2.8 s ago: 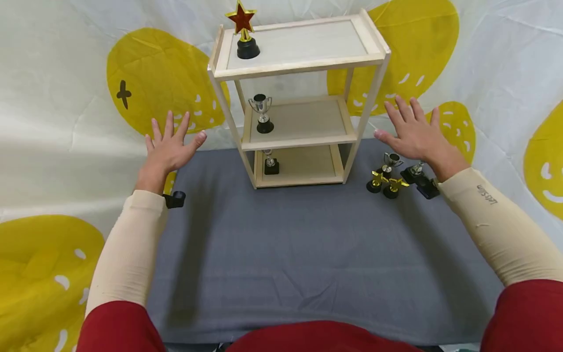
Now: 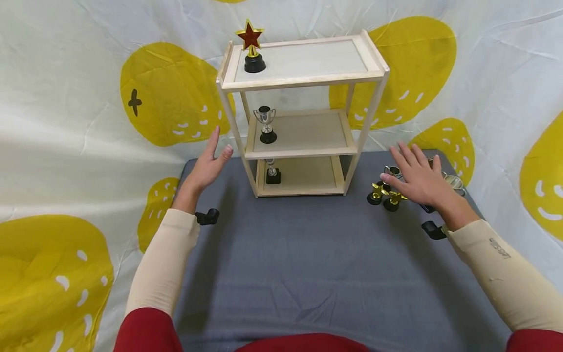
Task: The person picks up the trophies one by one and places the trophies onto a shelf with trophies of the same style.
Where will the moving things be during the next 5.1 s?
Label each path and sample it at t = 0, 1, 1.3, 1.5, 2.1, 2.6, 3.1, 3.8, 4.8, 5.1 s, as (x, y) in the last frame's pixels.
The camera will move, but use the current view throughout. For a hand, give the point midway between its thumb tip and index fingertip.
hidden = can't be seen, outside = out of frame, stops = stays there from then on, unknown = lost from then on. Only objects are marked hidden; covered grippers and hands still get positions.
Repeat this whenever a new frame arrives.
left hand: (230, 136) (237, 138) (238, 140) (239, 140) (244, 142) (245, 143) stops
right hand: (394, 162) (403, 180) (405, 185) (405, 188) (407, 195) stops

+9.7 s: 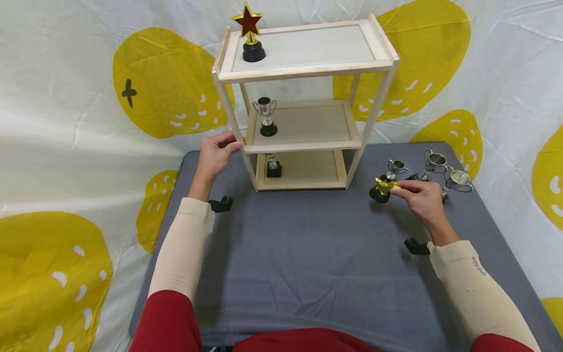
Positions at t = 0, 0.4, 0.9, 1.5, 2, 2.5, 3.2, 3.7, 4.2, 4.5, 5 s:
gold star trophy with round black base: (384, 192) (381, 191) (377, 191) (374, 192) (371, 192) (368, 192) (363, 192) (361, 192) (359, 191) (357, 191) (353, 191)
right hand: (400, 187) (398, 187) (394, 186) (391, 187) (387, 187) (384, 188) (379, 187) (376, 187) (373, 186) (372, 186) (367, 185)

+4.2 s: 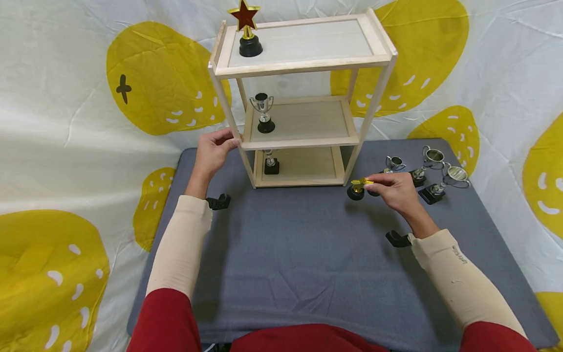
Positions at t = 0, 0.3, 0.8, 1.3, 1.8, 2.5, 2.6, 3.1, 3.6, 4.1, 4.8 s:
gold star trophy with round black base: (357, 189) (355, 189) (351, 188) (348, 188) (346, 187) (340, 189) (340, 189) (337, 189) (335, 188) (332, 188) (328, 189)
right hand: (371, 183) (370, 183) (365, 182) (361, 182) (360, 182) (354, 183) (354, 183) (351, 183) (347, 183) (345, 183) (340, 183)

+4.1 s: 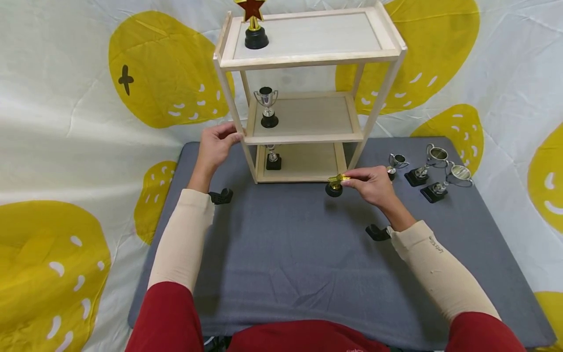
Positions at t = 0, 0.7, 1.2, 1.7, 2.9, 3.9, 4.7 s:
gold star trophy with round black base: (335, 185) (331, 185) (327, 184) (324, 185) (315, 184) (308, 183) (304, 182)
right hand: (348, 180) (344, 180) (340, 180) (336, 180) (327, 180) (319, 178) (314, 177)

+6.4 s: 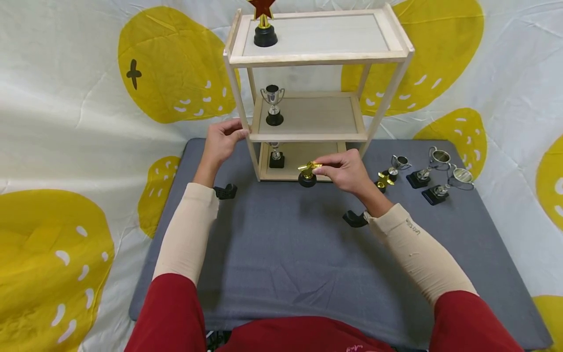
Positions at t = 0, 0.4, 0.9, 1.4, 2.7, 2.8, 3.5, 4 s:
gold star trophy with round black base: (308, 174) (309, 173) (309, 170) (309, 167) (310, 161) (310, 160) (309, 154) (309, 148)
right hand: (318, 168) (320, 166) (320, 164) (320, 161) (321, 154) (322, 153) (322, 146) (321, 141)

